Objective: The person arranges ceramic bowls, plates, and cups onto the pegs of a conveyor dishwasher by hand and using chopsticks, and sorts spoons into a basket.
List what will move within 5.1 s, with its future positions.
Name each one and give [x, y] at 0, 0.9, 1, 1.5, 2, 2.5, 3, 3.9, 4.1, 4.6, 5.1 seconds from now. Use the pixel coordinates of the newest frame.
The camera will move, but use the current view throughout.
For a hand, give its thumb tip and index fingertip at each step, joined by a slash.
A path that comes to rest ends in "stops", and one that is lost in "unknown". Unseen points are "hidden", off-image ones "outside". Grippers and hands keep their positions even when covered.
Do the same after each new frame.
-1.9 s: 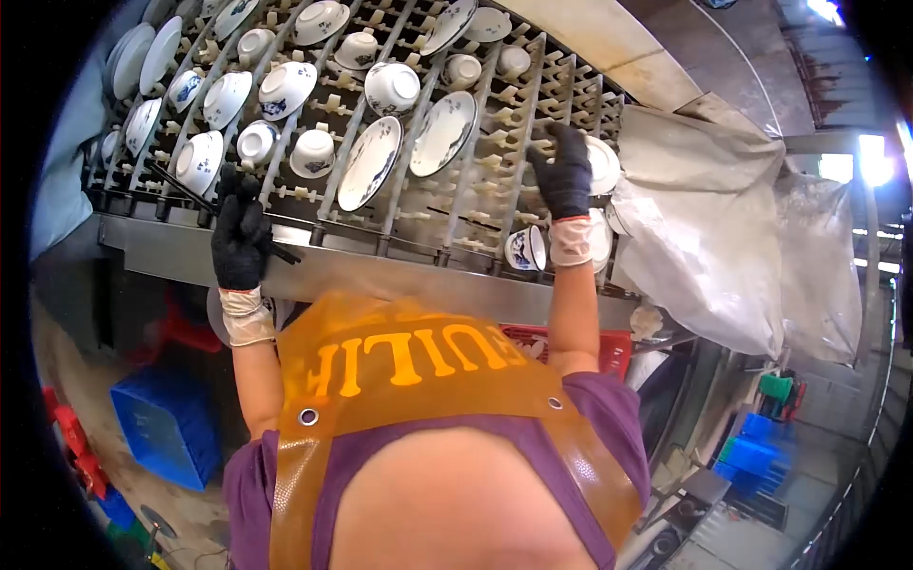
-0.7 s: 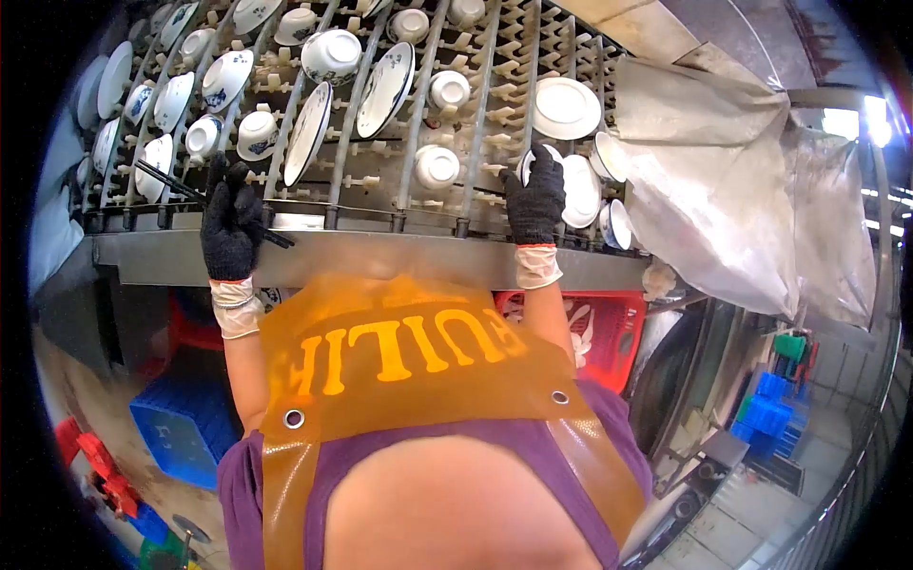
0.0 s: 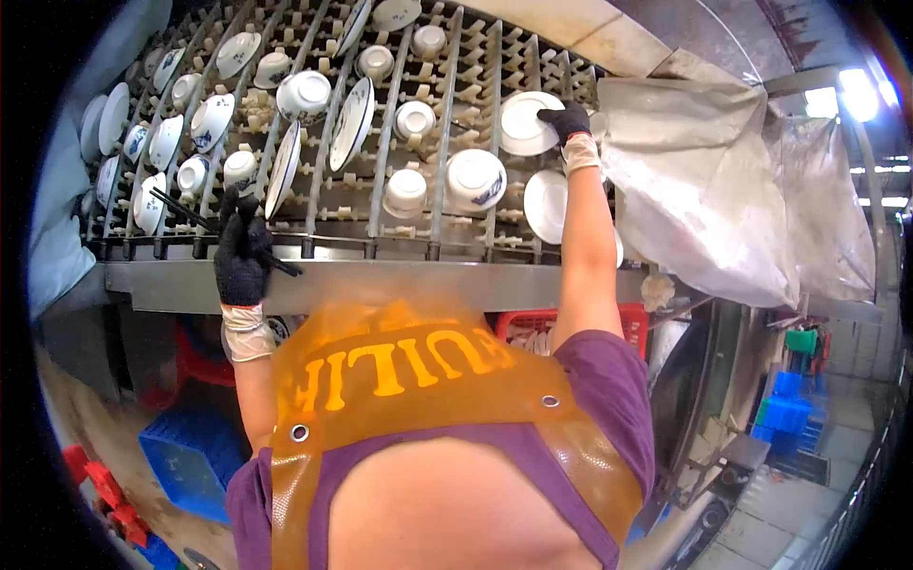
black chopsticks: [224, 231] [253, 237] [259, 237] [277, 239] [303, 237] [312, 236] [336, 237] [359, 240] [373, 245] [503, 238] [520, 244]
blue-patterned plate: [529, 123] [502, 77] stops
white ceramic bowl: [569, 148] [565, 125] [528, 125] stops
blue-patterned plate: [548, 205] [548, 205] [548, 205] [558, 201] [524, 184] stops
blue-patterned bowl: [616, 249] [616, 249] [616, 249] [616, 249] [610, 239] [562, 223] stops
small white cup: hidden hidden [595, 125] [595, 125] [595, 125] [596, 124] [552, 122] stops
blue-patterned cup: hidden [608, 112] [608, 112] [608, 112] [608, 112] [608, 112] [602, 119] [588, 121] stops
blue-patterned bowl: hidden hidden hidden [628, 144] [628, 144] [628, 144] [628, 144] [622, 147] [599, 173] stops
blue-patterned plate: hidden hidden hidden hidden hidden hidden hidden hidden hidden [633, 223] [611, 217]
left hand: [234, 219]/[236, 192] [256, 220]/[269, 202] [269, 226]/[265, 195] [283, 225]/[280, 195] [308, 224]/[312, 196] [323, 225]/[322, 197] [347, 229]/[337, 197] [366, 228]/[359, 202] [382, 229]/[375, 202] [515, 246]/[523, 226] [533, 247]/[536, 225]
right hand: [539, 115]/[559, 101] [581, 127]/[594, 114] [565, 129]/[578, 119] [578, 215]/[577, 193] [586, 246]/[601, 222] [608, 132]/[616, 122] [583, 142]/[593, 131] [635, 146]/[637, 139] [617, 181]/[625, 174] [635, 232]/[655, 228] [634, 221]/[640, 208]

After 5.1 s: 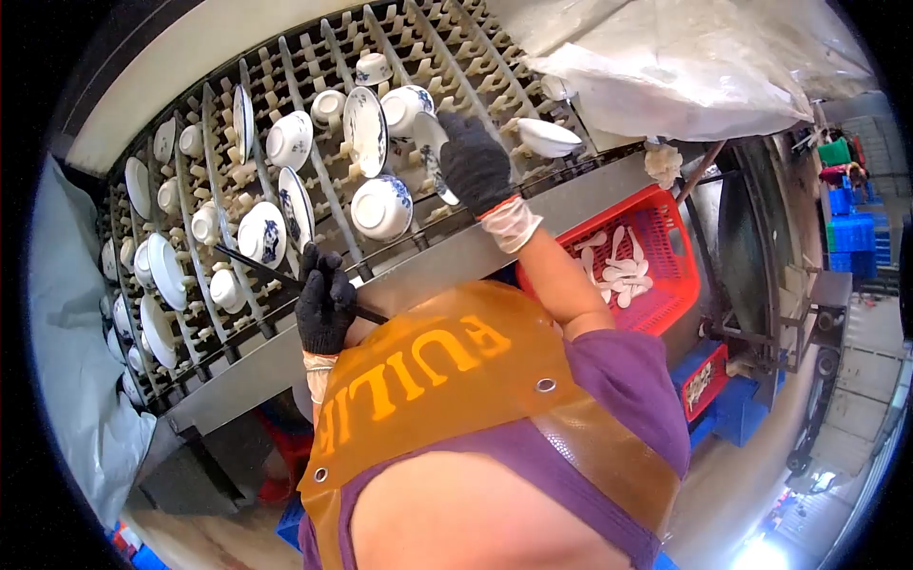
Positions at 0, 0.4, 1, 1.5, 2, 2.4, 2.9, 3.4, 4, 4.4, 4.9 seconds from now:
black chopsticks: [300, 285] [312, 277] [332, 265] [349, 256] [361, 247] [381, 234] [398, 224] [418, 220] [432, 211] [430, 217] [447, 209]
white ceramic bowl: [548, 137] [549, 132] [470, 136] stops
small white cup: hidden [591, 124] [581, 121] [517, 143] stops
small white cup: [556, 85] [556, 85] [556, 85] [548, 84] [486, 87] stops
blue-patterned cup: hidden hidden hidden hidden [555, 28] [554, 54] [543, 52] stops
small white cup: hidden hidden hidden hidden hidden hidden [611, 133] [615, 125] [539, 103] stops
white ceramic bowl: hidden hidden hidden hidden hidden hidden hidden hidden [568, 37] [574, 38] [516, 20]
left hand: [317, 277]/[314, 249] [327, 268]/[323, 239] [345, 258]/[341, 232] [364, 249]/[359, 222] [382, 240]/[375, 214] [398, 229]/[394, 202] [416, 220]/[412, 193] [434, 212]/[426, 188] [450, 205]/[445, 178] [451, 208]/[440, 185] [455, 203]/[454, 186]
right hand: [449, 145]/[446, 122] [530, 165]/[535, 132] [568, 132]/[575, 118] [545, 93]/[557, 79] [512, 67]/[519, 60] [533, 73]/[551, 55] [539, 82]/[544, 66] [597, 136]/[600, 122] [549, 58]/[548, 44] [560, 47]/[566, 29] [532, 9]/[534, 2]

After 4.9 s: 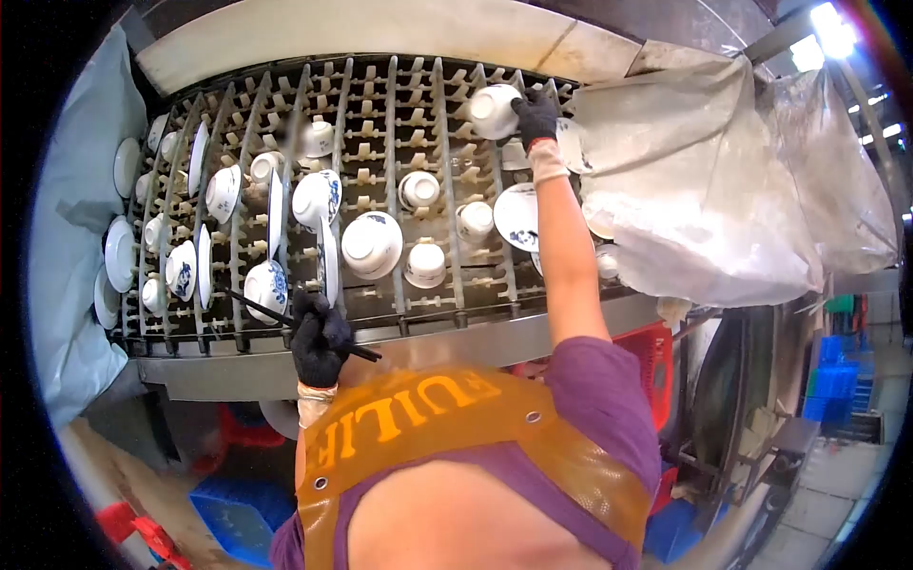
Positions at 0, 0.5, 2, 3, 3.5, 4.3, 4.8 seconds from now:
black chopsticks: [301, 325] [289, 359] [336, 350] [392, 350] [397, 348] [432, 346] [444, 343]
white ceramic bowl: [495, 111] [471, 120] stops
blue-patterned plate: [522, 217] [530, 186] [525, 106] stops
blue-patterned plate: hidden [564, 252] [564, 252] [567, 246] [527, 219] stops
left hand: [312, 321]/[317, 303] [292, 357]/[283, 325] [345, 350]/[336, 320] [391, 344]/[380, 311] [413, 345]/[404, 312] [442, 337]/[436, 309] [454, 334]/[445, 305]
right hand: [514, 101]/[524, 92] [550, 160]/[558, 150] [583, 132]/[592, 125] [570, 216]/[569, 199] [571, 228]/[572, 222] [613, 263]/[618, 250] [649, 237]/[666, 230]

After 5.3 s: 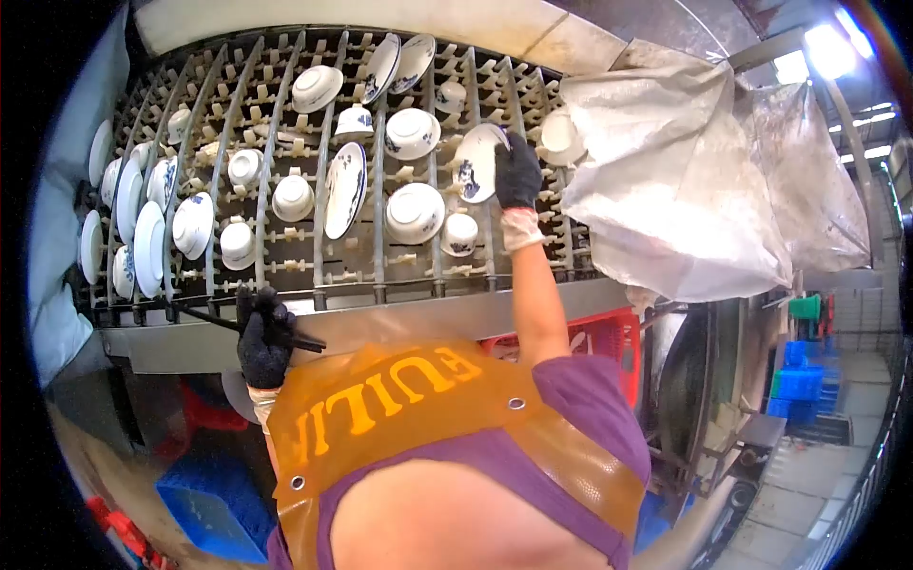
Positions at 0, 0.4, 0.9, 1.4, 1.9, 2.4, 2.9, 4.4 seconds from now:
black chopsticks: [250, 329] [257, 316] [279, 320] [305, 319] [312, 314] [331, 312] [352, 317] [406, 277]
blue-patterned plate: [561, 137] [561, 137] [537, 79] [497, 97] stops
blue-patterned plate: hidden hidden hidden [576, 143] [576, 160] [578, 153] [519, 77] [520, 86]
left hand: [252, 318]/[246, 286] [269, 311]/[264, 278] [285, 313]/[278, 284] [305, 309]/[295, 279] [320, 309]/[309, 279] [340, 306]/[334, 278] [354, 304]/[345, 279] [402, 258]/[426, 246]
right hand: [502, 148]/[510, 138] [552, 177]/[571, 170] [531, 88]/[527, 82] [545, 145]/[556, 132] [581, 161]/[598, 146] [579, 146]/[584, 130] [527, 83]/[524, 76] [581, 266]/[589, 246]

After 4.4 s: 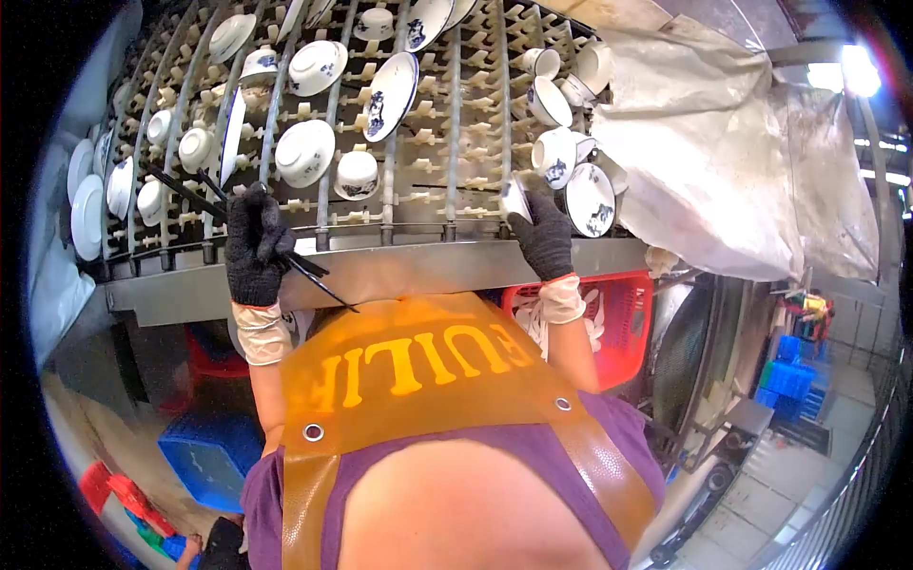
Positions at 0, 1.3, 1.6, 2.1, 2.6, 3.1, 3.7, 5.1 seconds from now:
black chopsticks: [242, 225] [356, 196] [393, 182] [416, 185] [364, 215] [379, 221] [410, 208] [458, 212]
blue-patterned bowl: [516, 202] [426, 146] stops
blue-patterned plate: [589, 199] [591, 203] [585, 200] [540, 168] stops
blue-rimmed bowl: hidden [583, 145] [583, 145] [590, 144] [574, 189] [571, 180] stops
small white cup: [541, 63] [541, 63] [541, 63] [541, 63] [541, 63] [541, 63] [535, 65] [518, 39]
left hand: [241, 204]/[265, 189] [387, 210]/[405, 195] [431, 211]/[448, 198] [455, 214]/[470, 203] [381, 223]/[392, 200] [394, 226]/[403, 200] [431, 215]/[439, 195] [476, 220]/[475, 198]
right hand: [512, 216]/[524, 191] [552, 208]/[554, 189] [587, 199]/[612, 187] [572, 161]/[582, 146] [595, 160]/[597, 145] [573, 87]/[576, 78] [546, 58]/[546, 41] [528, 52]/[524, 32]

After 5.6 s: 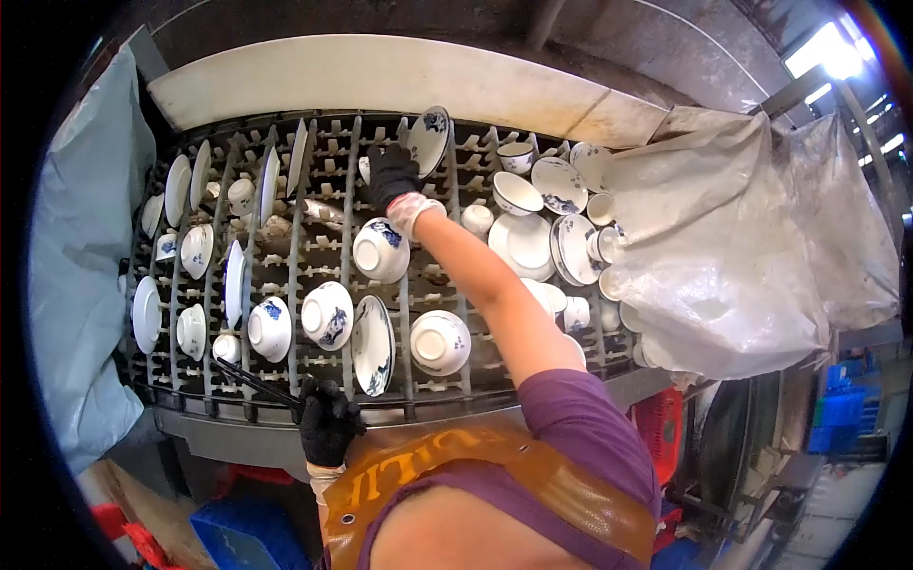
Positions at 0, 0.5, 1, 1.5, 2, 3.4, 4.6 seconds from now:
black chopsticks: [288, 395] [305, 397] [317, 399] [333, 404] [348, 405] [487, 190] [443, 352]
blue-patterned cup: [515, 157] [515, 157] [495, 146] [466, 164] stops
blue-patterned bowl: [516, 194] [516, 194] [516, 194] [509, 168] [515, 160] stops
white ceramic plate: [522, 245] [522, 245] [522, 245] [522, 245] [522, 245] [486, 251] [487, 276]
white ceramic plate: [521, 319] [521, 319] [521, 319] [521, 319] [521, 319] [521, 319] [510, 302]
left hand: [320, 403]/[319, 384] [333, 407]/[333, 385] [336, 403]/[333, 382] [354, 410]/[360, 389] [360, 404]/[372, 391] [499, 235]/[479, 216] [483, 376]/[483, 362]
right hand: [377, 201]/[377, 169] [382, 175]/[382, 170] [491, 150]/[496, 131] [521, 158]/[513, 146] [559, 173]/[562, 160] [571, 270]/[570, 245] [532, 324]/[529, 303]

